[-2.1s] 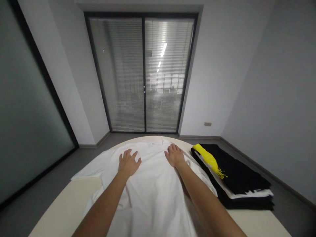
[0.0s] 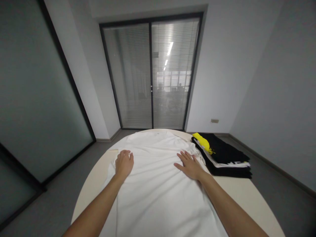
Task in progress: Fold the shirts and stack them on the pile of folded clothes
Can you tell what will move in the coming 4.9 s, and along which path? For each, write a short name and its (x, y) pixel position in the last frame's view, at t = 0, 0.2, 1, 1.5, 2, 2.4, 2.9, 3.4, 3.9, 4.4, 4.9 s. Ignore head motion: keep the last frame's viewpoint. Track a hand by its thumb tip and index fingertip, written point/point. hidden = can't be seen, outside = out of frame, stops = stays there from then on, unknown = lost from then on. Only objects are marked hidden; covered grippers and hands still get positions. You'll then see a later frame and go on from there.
white T-shirt: (156, 179) (155, 180) (157, 181) (155, 180) (150, 188) (148, 196) (149, 186) (145, 186) (148, 180) (143, 182) (142, 179)
left hand: (132, 154)/(130, 152) (128, 156)/(124, 153) (155, 157)/(152, 153) (154, 159)/(150, 150) (151, 172)/(146, 160) (147, 180)/(140, 170) (143, 166)/(139, 156) (143, 170)/(139, 160) (153, 159)/(148, 151) (148, 161)/(143, 153) (149, 160)/(144, 151)
right hand: (175, 164)/(178, 155) (179, 162)/(180, 154) (177, 166)/(177, 157) (172, 161)/(176, 157) (168, 175)/(172, 163) (159, 190)/(165, 173) (165, 171)/(171, 161) (161, 175)/(168, 163) (161, 169)/(167, 157) (156, 172)/(163, 159) (156, 172)/(162, 160)

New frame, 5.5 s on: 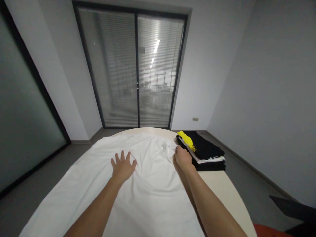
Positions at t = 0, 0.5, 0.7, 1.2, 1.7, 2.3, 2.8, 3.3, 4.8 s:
left hand: (134, 160)/(129, 153) (142, 163)/(140, 152) (142, 162)/(139, 152) (138, 161)/(132, 153) (142, 164)/(139, 155) outside (153, 167)/(151, 157) (153, 170)/(151, 159) (153, 149)/(151, 142)
right hand: (178, 151)/(177, 150) (181, 147)/(180, 140) (175, 145)/(173, 139) (160, 157)/(169, 149) (160, 156)/(169, 147) (161, 161)/(169, 152) (169, 155)/(171, 150) (177, 149)/(178, 142) (159, 161)/(157, 154)

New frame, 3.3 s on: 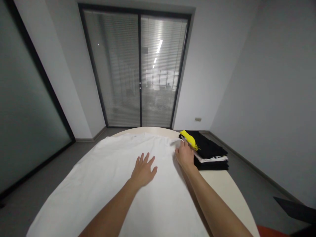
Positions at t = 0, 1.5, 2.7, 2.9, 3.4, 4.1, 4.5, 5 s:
left hand: (155, 168)/(154, 158) (156, 148)/(154, 141) (154, 155)/(149, 142) (155, 155)/(153, 144) (163, 163)/(160, 152) stops
right hand: (179, 148)/(181, 141) (162, 159)/(160, 153) (173, 156)/(175, 158) (174, 158)/(173, 152) (173, 155)/(171, 150) (171, 157)/(175, 160) (172, 157)/(176, 159) (174, 155)/(177, 156)

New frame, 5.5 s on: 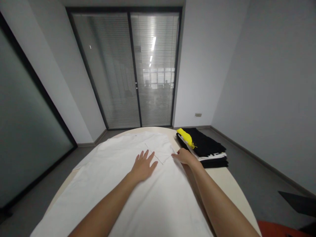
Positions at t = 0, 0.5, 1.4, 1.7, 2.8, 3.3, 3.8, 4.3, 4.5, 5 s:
white T-shirt: (136, 178) (132, 180) (124, 185) (125, 184) (146, 182) (141, 187) (142, 185) stops
left hand: (156, 162)/(153, 153) (142, 167)/(140, 159) (138, 167)/(137, 158) (141, 166)/(140, 157) (149, 169)/(146, 159) (144, 173)/(144, 161) (151, 187)/(161, 184) (151, 192)/(160, 188) (152, 198)/(160, 189) (154, 196)/(160, 195)

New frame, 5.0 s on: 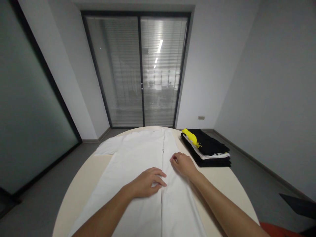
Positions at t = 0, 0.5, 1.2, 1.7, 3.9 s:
white T-shirt: (149, 177) (148, 174) (148, 175) (148, 171) (151, 171)
left hand: (161, 187)/(167, 187) (165, 184)/(166, 187) (166, 187)/(167, 191) (161, 179)/(165, 177) (164, 178)/(168, 163)
right hand: (172, 159)/(173, 160) (164, 148)/(165, 147) (160, 147)/(161, 148) (159, 140)/(158, 138) unknown

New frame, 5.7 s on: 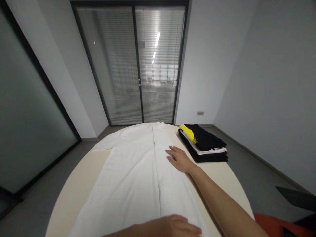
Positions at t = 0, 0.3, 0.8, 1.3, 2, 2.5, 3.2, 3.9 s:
white T-shirt: (146, 172) (147, 173) (154, 173) (152, 172) (152, 171) (156, 171) (152, 168) (153, 168)
right hand: (168, 157)/(166, 151) (168, 156)/(166, 151) (176, 157)/(174, 153) (166, 147)/(167, 141) (163, 147)/(165, 142) (170, 148)/(173, 143) (167, 148)/(172, 142) (167, 148)/(172, 142)

